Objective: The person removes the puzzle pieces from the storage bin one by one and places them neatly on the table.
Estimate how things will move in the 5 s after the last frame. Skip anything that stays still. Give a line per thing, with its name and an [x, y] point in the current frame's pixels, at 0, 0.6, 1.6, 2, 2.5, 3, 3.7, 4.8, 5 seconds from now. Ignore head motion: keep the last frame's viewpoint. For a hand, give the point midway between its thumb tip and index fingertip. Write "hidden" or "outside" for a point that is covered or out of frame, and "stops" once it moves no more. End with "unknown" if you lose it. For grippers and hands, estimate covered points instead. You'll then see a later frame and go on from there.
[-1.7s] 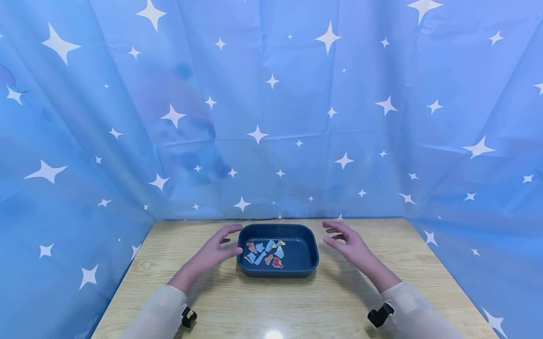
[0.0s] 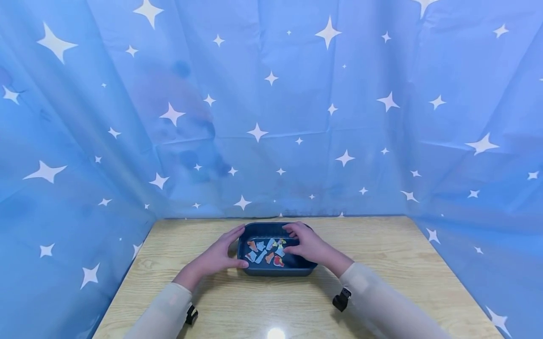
light blue dress figure puzzle piece: [280, 249] [280, 249] [280, 248] [282, 245] [286, 237] [298, 233] [324, 232] [326, 244] [326, 244]
right hand: [290, 238] [286, 245] [287, 249] [288, 245] [292, 236] [304, 231] [329, 230] [333, 244] [333, 244]

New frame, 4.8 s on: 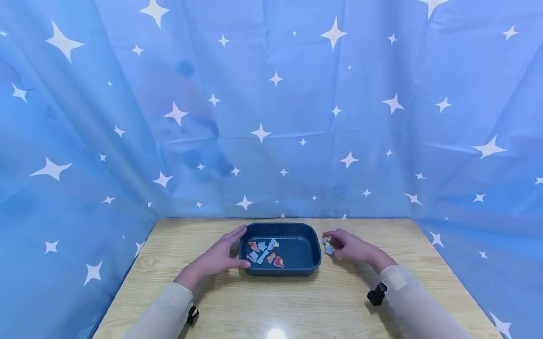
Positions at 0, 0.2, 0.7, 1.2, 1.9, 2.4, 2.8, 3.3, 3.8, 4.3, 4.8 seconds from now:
red puzzle piece: [278, 262] [278, 262] [278, 262] [278, 262] [278, 262] [278, 262] [277, 258] [279, 256] [279, 250] [285, 241] [299, 237]
right hand: [335, 245] [335, 246] [334, 243] [309, 233] [284, 258] [282, 261] [282, 259] [284, 258] [286, 252] [293, 244] [307, 239]

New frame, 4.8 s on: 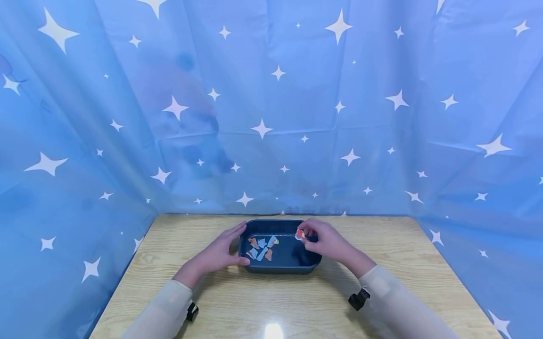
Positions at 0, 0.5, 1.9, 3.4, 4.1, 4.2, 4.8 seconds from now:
red puzzle piece: [300, 234] [316, 232] [341, 238] [339, 242] stops
right hand: [307, 237] [323, 234] [347, 240] [346, 244] [332, 235] [327, 234] [289, 245]

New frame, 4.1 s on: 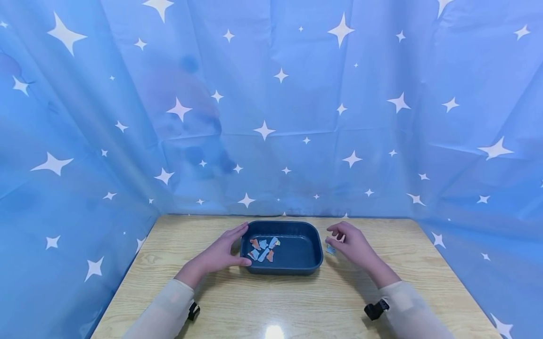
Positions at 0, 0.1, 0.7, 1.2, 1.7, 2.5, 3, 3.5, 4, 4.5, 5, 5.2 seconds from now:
orange puzzle piece: [271, 256] [271, 256] [271, 256] [271, 256] [270, 256] [276, 248] [286, 242] [300, 238] [318, 234] [340, 234] [354, 237] [355, 240]
right hand: [333, 236] [328, 236] [291, 246] [277, 257] [276, 258] [281, 248] [291, 241] [304, 237] [323, 233] [345, 233] [354, 236] [356, 238]

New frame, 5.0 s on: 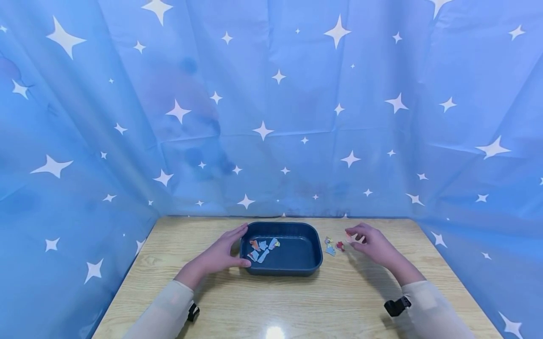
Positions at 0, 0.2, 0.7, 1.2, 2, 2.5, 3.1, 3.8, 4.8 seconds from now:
right hand: [354, 237] [356, 239] [357, 245] [355, 247] [354, 246] [334, 233] [302, 234] [281, 242] [277, 246]

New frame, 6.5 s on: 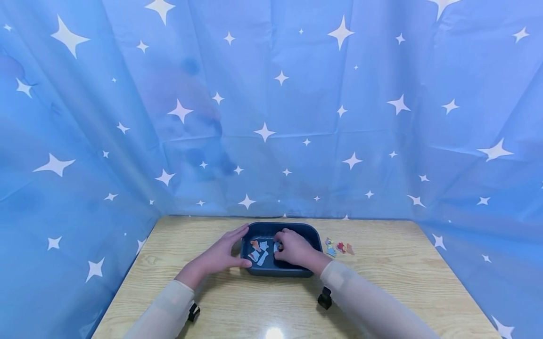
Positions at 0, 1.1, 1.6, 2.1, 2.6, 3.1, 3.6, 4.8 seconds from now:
blue puzzle piece with yellow tip: [277, 248] [298, 243] [312, 240] [327, 239] [342, 239] [355, 240] [358, 245] [357, 249]
right hand: [281, 249] [301, 244] [315, 240] [331, 240] [345, 239] [358, 241] [363, 246] [360, 251]

